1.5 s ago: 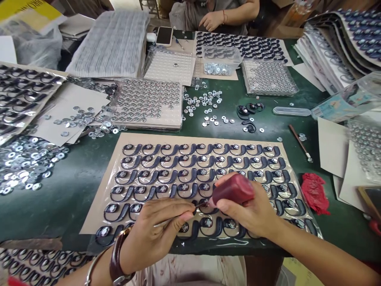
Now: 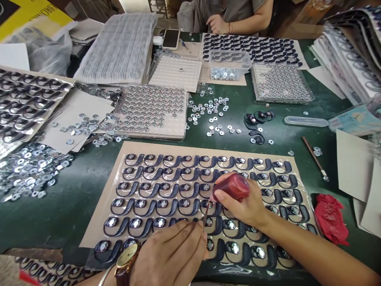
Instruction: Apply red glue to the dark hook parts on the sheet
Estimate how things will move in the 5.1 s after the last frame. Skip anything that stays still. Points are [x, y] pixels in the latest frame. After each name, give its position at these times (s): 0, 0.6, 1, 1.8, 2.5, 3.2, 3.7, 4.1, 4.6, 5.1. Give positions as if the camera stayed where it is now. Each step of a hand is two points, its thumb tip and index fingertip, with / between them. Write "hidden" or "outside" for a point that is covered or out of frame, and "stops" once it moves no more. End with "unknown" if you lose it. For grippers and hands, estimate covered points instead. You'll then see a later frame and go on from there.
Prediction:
red glue squeeze bottle: [231, 188] [232, 185] [235, 185] [232, 196] [232, 167] [227, 171] [229, 168] [231, 168] [232, 169] [228, 174]
metal tweezers: [204, 218] [204, 218] [205, 218] [193, 210] [199, 203] [202, 201] [202, 200] [201, 198] [199, 198] [190, 194]
left hand: [195, 263]/[208, 240] [195, 261]/[207, 242] [194, 253]/[206, 238] [190, 214]/[199, 213] [192, 225]/[204, 214] [195, 234]/[206, 220] [195, 234]/[206, 219] [194, 225]/[205, 214] [191, 221]/[204, 210] [188, 196]/[196, 193]
right hand: [216, 194]/[217, 187] [217, 191]/[218, 185] [220, 188]/[220, 193] [213, 205]/[217, 196] [216, 173]/[217, 170] [213, 177]/[215, 171] [215, 172]/[215, 169] [217, 170]/[218, 175] [217, 172]/[218, 175] [211, 181]/[213, 178]

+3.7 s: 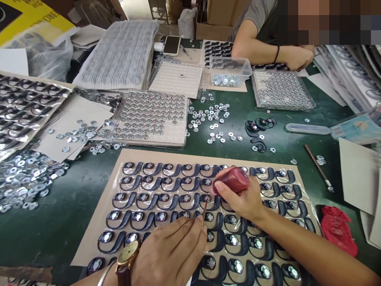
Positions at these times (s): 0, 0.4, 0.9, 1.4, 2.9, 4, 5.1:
red glue squeeze bottle: [232, 180] [234, 180] [235, 181] [231, 187] [231, 165] [234, 164] [238, 161]
metal tweezers: [204, 214] [203, 213] [201, 213] [191, 209] [204, 195] [204, 196] [194, 190]
left hand: [197, 255]/[208, 237] [196, 244]/[207, 231] [192, 239]/[206, 227] [189, 212]/[198, 208] [200, 228]/[210, 211] [199, 224]/[209, 211] [193, 195]/[201, 192]
right hand: [217, 184]/[218, 181] [219, 183]/[221, 187] [219, 184]/[221, 187] [214, 194]/[215, 190] [216, 168]/[218, 168] [220, 164]/[221, 171] [224, 165]/[223, 167]

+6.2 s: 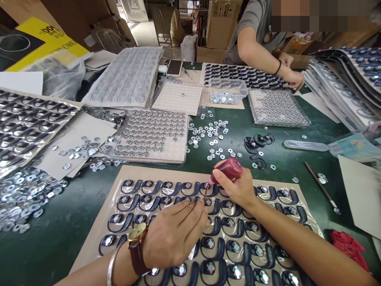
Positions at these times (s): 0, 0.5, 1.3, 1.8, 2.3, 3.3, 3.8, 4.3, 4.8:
red glue squeeze bottle: [227, 171] [229, 169] [232, 169] [232, 170] [229, 173] [252, 173] [254, 170] [254, 169] [257, 169]
metal tweezers: [203, 199] [204, 199] [203, 199] [201, 199] [193, 193] [228, 199] stops
left hand: [205, 226]/[211, 214] [204, 226]/[209, 215] [201, 223]/[208, 214] [195, 215]/[208, 208] [192, 194]/[198, 191] [229, 229]/[235, 215] [226, 225]/[234, 214] [224, 222]/[233, 214] [228, 216]/[234, 210]
right hand: [214, 172]/[215, 175] [217, 169]/[218, 172] [219, 168]/[221, 175] [220, 169]/[220, 177] [214, 174]/[217, 177] [239, 173]/[238, 175] [242, 170]/[241, 173] [241, 168]/[240, 175] [245, 167]/[243, 178]

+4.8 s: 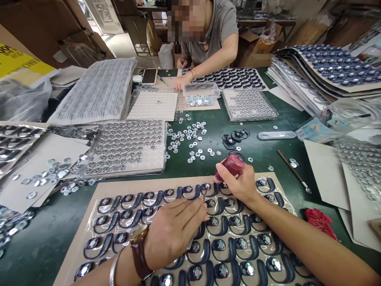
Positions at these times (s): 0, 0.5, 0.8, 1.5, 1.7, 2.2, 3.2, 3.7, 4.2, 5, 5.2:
red glue squeeze bottle: [230, 167] [229, 168] [225, 169] [233, 164] [234, 161] [246, 178] [238, 192] [239, 193] [242, 189] stops
metal tweezers: [204, 199] [201, 198] [194, 197] [210, 225] [211, 224] [216, 225] stops
left hand: [203, 218]/[210, 211] [197, 212]/[209, 205] [193, 202]/[201, 198] [212, 256]/[220, 243] [214, 252]/[220, 240] [216, 267]/[226, 244] [216, 268]/[227, 245] [217, 266]/[227, 243] [219, 264]/[227, 242] stops
right hand: [218, 166]/[219, 177] [216, 169]/[219, 179] [212, 171]/[215, 179] [229, 165]/[221, 170] [229, 158]/[222, 166] [236, 181]/[234, 176] [225, 198]/[226, 191] [224, 199]/[226, 192] [228, 191]/[228, 188] [227, 191]/[227, 187] [230, 190]/[230, 189]

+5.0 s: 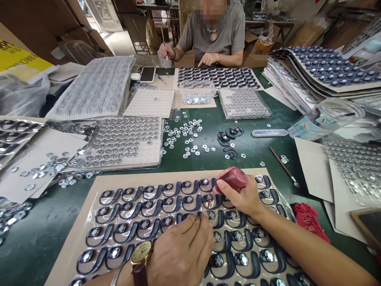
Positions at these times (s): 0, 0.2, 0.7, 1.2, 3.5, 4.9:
red glue squeeze bottle: [232, 180] [234, 180] [232, 179] [232, 181] hidden [201, 267]
metal tweezers: [208, 211] [207, 211] [206, 211] [202, 209] [34, 202] outside
sheet of dark hook parts on cardboard: [181, 236] [181, 236] [181, 236] [181, 236] [171, 226] [154, 227]
left hand: [207, 248]/[215, 230] [206, 246]/[215, 230] [203, 238]/[212, 226] [197, 229]/[209, 222] [51, 209]/[40, 202] outside

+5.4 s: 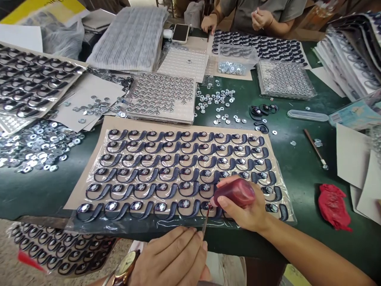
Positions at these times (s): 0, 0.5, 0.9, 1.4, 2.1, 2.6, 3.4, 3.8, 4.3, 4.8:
red glue squeeze bottle: [235, 194] [238, 189] [240, 189] [240, 188] [237, 195] [242, 202] [233, 167] [228, 169] stops
metal tweezers: [205, 225] [205, 223] [204, 223] [203, 223] [197, 221] [195, 223] [200, 202] stops
left hand: [206, 265]/[207, 249] [203, 262]/[205, 247] [199, 262]/[203, 244] [197, 258]/[203, 241] [186, 237]/[198, 229] [187, 239]/[199, 232] [196, 229]/[203, 216] [203, 229]/[207, 217] stops
right hand: [218, 197]/[219, 190] [222, 193]/[221, 187] [223, 192]/[224, 188] [224, 192]/[226, 190] [220, 201]/[223, 195] [224, 223]/[226, 198] [216, 174]/[218, 166] [212, 178]/[214, 169] [212, 177]/[214, 169] [212, 175]/[213, 167]

